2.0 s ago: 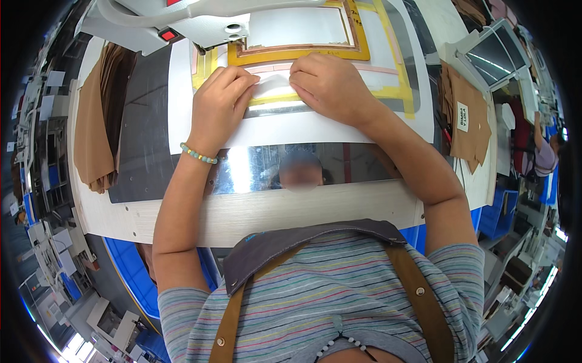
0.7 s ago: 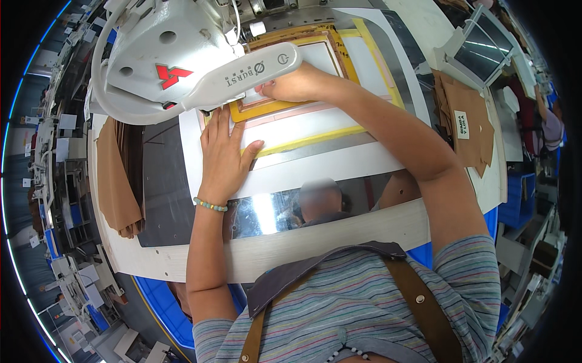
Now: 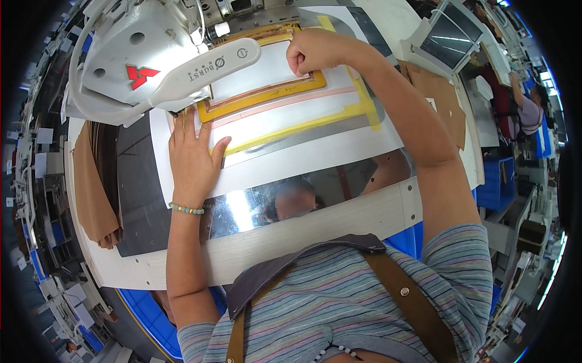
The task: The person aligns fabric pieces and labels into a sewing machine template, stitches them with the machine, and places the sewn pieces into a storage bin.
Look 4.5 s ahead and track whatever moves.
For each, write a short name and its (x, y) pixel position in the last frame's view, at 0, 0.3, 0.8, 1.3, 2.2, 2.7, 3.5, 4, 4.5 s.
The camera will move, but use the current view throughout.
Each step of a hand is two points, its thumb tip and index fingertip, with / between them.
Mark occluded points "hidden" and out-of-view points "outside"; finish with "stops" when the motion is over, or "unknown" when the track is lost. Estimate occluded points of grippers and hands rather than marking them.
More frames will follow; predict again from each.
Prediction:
thin white backing sheet: (261, 72) (260, 72) (257, 73) (265, 66) (248, 79) (248, 79) hidden hidden hidden
large brown fabric panel: (90, 186) (90, 186) (90, 186) (90, 186) (85, 184) (140, 178) (229, 102) (259, 80) (262, 79)
left hand: (223, 136)/(206, 113) (222, 137)/(205, 112) (221, 138)/(206, 113) (230, 139)/(210, 114) (108, 186)/(108, 181) (156, 226)/(154, 218) (170, 157)/(171, 143) (182, 145)/(188, 127) (189, 151)/(183, 127)
right hand: (302, 73)/(301, 72) (304, 74)/(302, 74) (299, 53)/(295, 57) (249, 94)/(221, 100) (282, 72)/(268, 61) (216, 152)/(209, 148) (327, 103)/(327, 102) (354, 102)/(350, 84) (342, 112)/(342, 81)

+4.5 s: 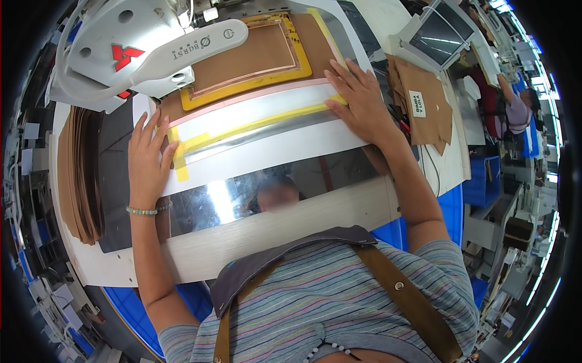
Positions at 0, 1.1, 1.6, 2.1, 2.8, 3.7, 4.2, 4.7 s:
large brown fabric panel: (247, 68) (243, 69) (262, 67) (256, 62) (307, 45) (313, 50) stops
brown pocket piece with white label: (423, 103) (423, 103) (413, 98) (371, 49) (226, 69) (225, 66) (233, 59) (233, 60)
left hand: (171, 142)/(166, 117) (171, 144)/(166, 121) (163, 142)/(160, 116) (166, 143)/(162, 117) (171, 102)/(173, 92) (186, 76)/(192, 60) (184, 80)/(186, 66) (183, 84)/(181, 71)
right hand: (327, 104)/(328, 73) (329, 100)/(328, 73) (417, 99)/(423, 102) (369, 58)/(371, 51) (237, 59)/(223, 59) (234, 60)/(229, 61) (219, 85)/(207, 87) (228, 76)/(209, 81)

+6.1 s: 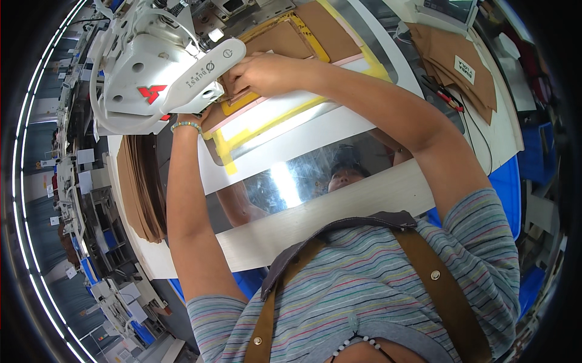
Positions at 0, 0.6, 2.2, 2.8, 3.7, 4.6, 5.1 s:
brown pocket piece with white label: (266, 56) (265, 58) (287, 98) (292, 96) (295, 92) (303, 91) (288, 96)
left hand: (216, 92)/(211, 76) (210, 98)/(208, 87) (260, 122)/(263, 101) (281, 113)/(281, 93) (308, 94)/(306, 69) (297, 106)/(294, 82) (281, 117)/(274, 96)
right hand: (248, 88)/(237, 93) (244, 82)/(236, 87) (336, 76)/(313, 66) (315, 58)/(314, 52) (314, 54)/(328, 52) (334, 77)/(314, 64) (335, 74)/(314, 63)

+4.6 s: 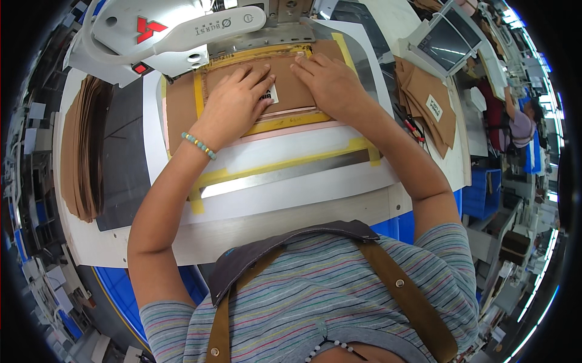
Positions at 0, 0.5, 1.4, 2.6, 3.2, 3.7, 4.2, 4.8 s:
brown pocket piece with white label: (277, 89) (258, 90) (247, 93) (185, 110) (178, 112) (172, 114) (171, 109) (169, 93)
left hand: (267, 101)/(272, 77) (248, 109)/(247, 86) (239, 108)/(233, 83) (221, 104)/(222, 85) (178, 128)/(183, 112) (200, 148)/(203, 125) (204, 146)/(212, 120) (204, 121)/(212, 101)
right hand: (311, 84)/(296, 67) (313, 81)/(297, 65) (304, 78)/(293, 69) (250, 90)/(233, 82) (265, 86)/(247, 76) (239, 130)/(219, 123) (234, 139)/(221, 128) (230, 120)/(218, 113)

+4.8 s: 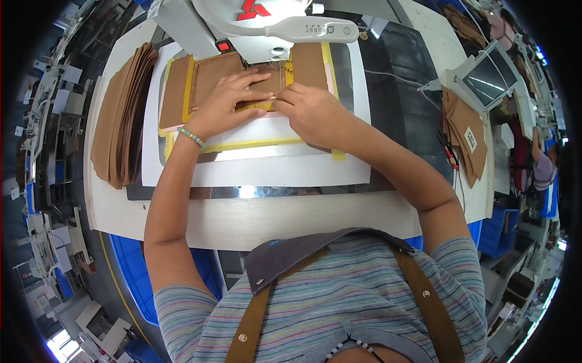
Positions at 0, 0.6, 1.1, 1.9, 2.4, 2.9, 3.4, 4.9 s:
large brown fabric panel: (239, 82) (239, 82) (239, 82) (274, 70) (319, 63) (260, 65) (130, 217) hidden
brown pocket piece with white label: (236, 78) (231, 67) (239, 68) (239, 68) (320, 58) (258, 55) (128, 225) hidden
thin white backing sheet: hidden hidden hidden (269, 106) (296, 103) (296, 101) (305, 79) (300, 62)
left hand: (262, 114)/(273, 96) (262, 87)/(266, 71) (184, 77)/(180, 66) (192, 87)/(193, 78) (239, 63)/(238, 60) (182, 62)/(177, 65) (99, 270)/(98, 268) (166, 145)/(165, 128)
right hand: (290, 117)/(279, 108) (296, 101)/(283, 87) (301, 91)/(297, 84) (290, 117)/(292, 117) (318, 106)/(315, 103) (317, 98)/(314, 97) (313, 83)/(315, 79) (312, 55)/(303, 59)

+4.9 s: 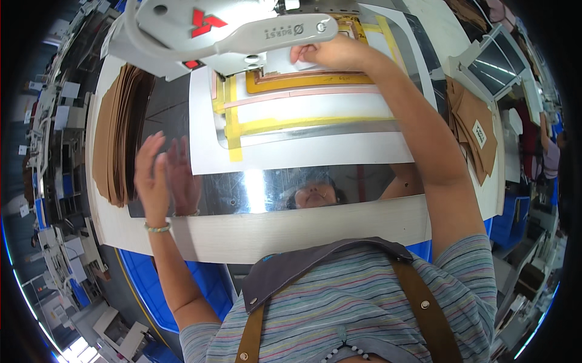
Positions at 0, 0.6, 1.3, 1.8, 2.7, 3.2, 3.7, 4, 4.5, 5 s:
thin white backing sheet: (289, 62) (280, 67) (321, 56) (317, 57) (307, 52) (290, 62) stops
large brown fabric panel: (106, 136) (106, 136) (106, 136) (106, 136) (106, 136) (102, 139) (100, 142) (125, 139) (173, 137) (223, 102)
left hand: (161, 162)/(158, 145) (271, 119)/(252, 82) (260, 115)/(250, 83) (260, 114)/(249, 83) (265, 111)/(255, 83) (112, 120)/(111, 116) (107, 127)/(108, 127) (156, 155)/(155, 151) (172, 188)/(170, 182) (165, 162)/(165, 153)
right hand: (300, 53)/(292, 58) (291, 64)/(279, 70) (335, 55)/(335, 52) (347, 69)/(347, 65) (301, 77)/(272, 77) (332, 56)/(317, 50) (327, 63)/(315, 60) (303, 87)/(295, 84) (245, 126)/(242, 125) (316, 105)/(316, 103)

